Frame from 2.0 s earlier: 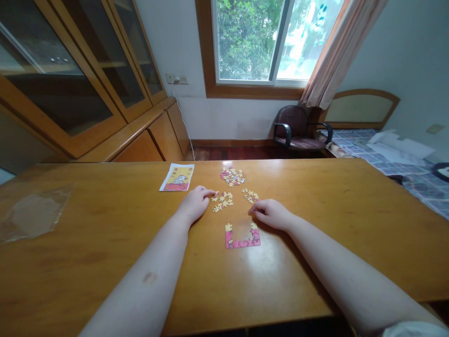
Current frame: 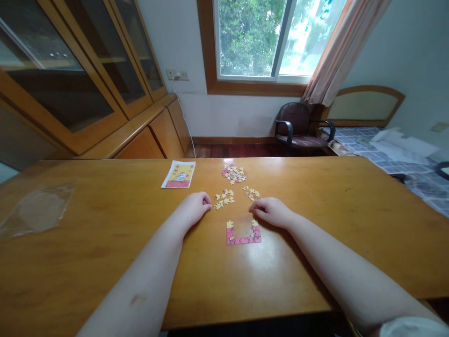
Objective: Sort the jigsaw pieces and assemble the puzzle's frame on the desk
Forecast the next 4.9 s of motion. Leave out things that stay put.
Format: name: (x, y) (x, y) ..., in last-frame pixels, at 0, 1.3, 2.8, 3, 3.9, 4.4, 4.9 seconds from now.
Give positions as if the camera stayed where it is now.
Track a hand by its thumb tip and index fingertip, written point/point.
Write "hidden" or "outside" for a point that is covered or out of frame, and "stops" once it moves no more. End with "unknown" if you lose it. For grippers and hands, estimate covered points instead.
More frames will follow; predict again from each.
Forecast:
yellow jigsaw piece: (212, 206) (232, 211) (227, 208) stops
left hand: (209, 207)/(210, 207) (226, 209)/(231, 206) (227, 209)/(225, 210) (226, 209)/(223, 209) (215, 205)/(216, 205) (210, 198)/(214, 199) (216, 200)/(221, 199)
right hand: (257, 212)/(250, 213) (256, 212)/(250, 212) (259, 204)/(253, 204) (267, 192)/(263, 193) (262, 196)/(260, 199) stops

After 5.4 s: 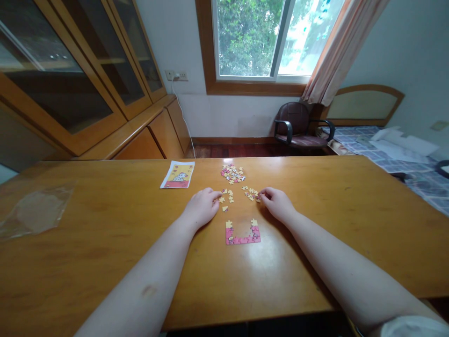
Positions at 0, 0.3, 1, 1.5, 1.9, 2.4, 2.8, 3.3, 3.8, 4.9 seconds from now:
yellow patterned jigsaw piece: (231, 199) (233, 199) (241, 204) (239, 201) (238, 202) (238, 204) (247, 205) (245, 205) (243, 203) (241, 201)
left hand: (219, 201)/(223, 197) (230, 211)/(233, 200) (231, 209)/(231, 193) (231, 212)/(238, 202) (236, 211)/(240, 197) (235, 208)/(236, 196) (237, 215)/(240, 200) (236, 220)/(243, 207) (234, 219)/(241, 203) (235, 219)/(241, 203)
right hand: (261, 196)/(259, 199) (260, 195)/(259, 199) (254, 203)/(251, 202) (246, 223)/(241, 204) (243, 225)/(239, 201) (243, 222)/(238, 206) (250, 208)/(250, 208) (249, 211)/(247, 208) (248, 213)/(246, 207) (249, 211)/(249, 209)

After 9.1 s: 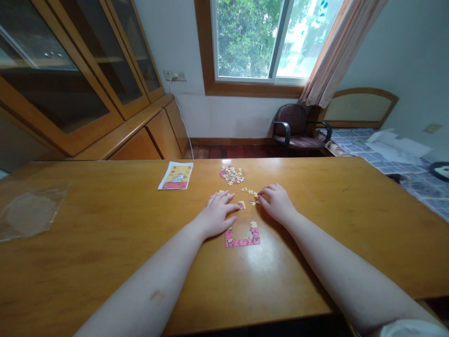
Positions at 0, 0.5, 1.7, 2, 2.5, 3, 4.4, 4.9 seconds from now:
left hand: (234, 218)/(240, 209) (213, 199)/(220, 194) (216, 198)/(216, 196) (214, 200)/(214, 199) (218, 197)/(221, 196) (238, 213)/(239, 206) stops
right hand: (259, 196)/(258, 198) (257, 200)/(256, 201) (254, 202)/(253, 203) (253, 202)/(252, 203) (254, 202)/(252, 204) (246, 216)/(242, 211) (247, 213)/(246, 210) (247, 213)/(246, 210)

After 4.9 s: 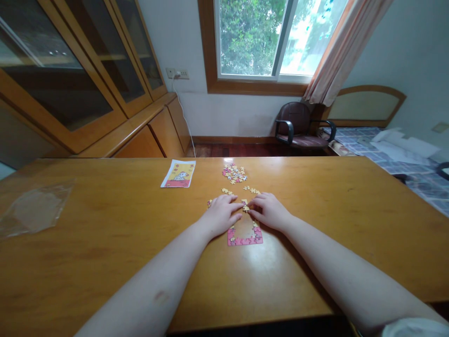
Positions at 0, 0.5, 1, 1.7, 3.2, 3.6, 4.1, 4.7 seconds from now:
left hand: (241, 215)/(245, 205) (241, 215)/(245, 205) (241, 216)/(245, 206) (241, 216)/(245, 205) (235, 212)/(239, 208) (233, 206)/(235, 206) (209, 190)/(212, 190) (210, 203)/(206, 204)
right hand: (249, 212)/(249, 209) (249, 211)/(249, 209) (249, 211)/(248, 210) (249, 211)/(247, 211) (256, 209)/(249, 209) (259, 202)/(255, 200) (259, 202)/(259, 202) (260, 200)/(258, 202)

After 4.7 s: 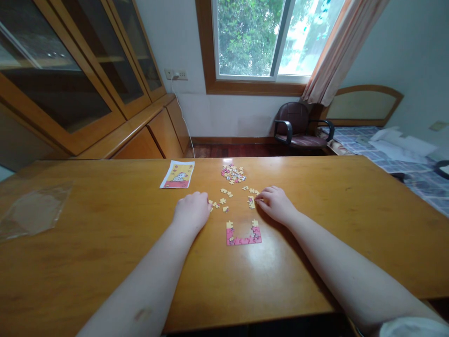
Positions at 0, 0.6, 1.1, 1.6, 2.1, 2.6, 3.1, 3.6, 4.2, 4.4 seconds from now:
yellow jigsaw edge piece: (246, 188) (246, 188) (246, 188) (245, 189) (242, 205) (244, 212) (247, 213) (247, 215) (248, 216) (250, 213)
left hand: (209, 204)/(205, 204) (207, 210)/(211, 210) (218, 202)/(218, 200) (239, 210)/(238, 203) (236, 210)/(236, 209) (240, 216)/(241, 217) (241, 217)/(242, 217) (242, 218)/(245, 217) stops
right hand: (258, 200)/(257, 202) (258, 199)/(258, 202) (257, 198)/(257, 190) (246, 202)/(245, 190) (244, 216)/(242, 208) (246, 213)/(244, 211) (249, 216)/(251, 212) (250, 216)/(246, 212) (251, 217)/(252, 215) (252, 216)/(254, 212)

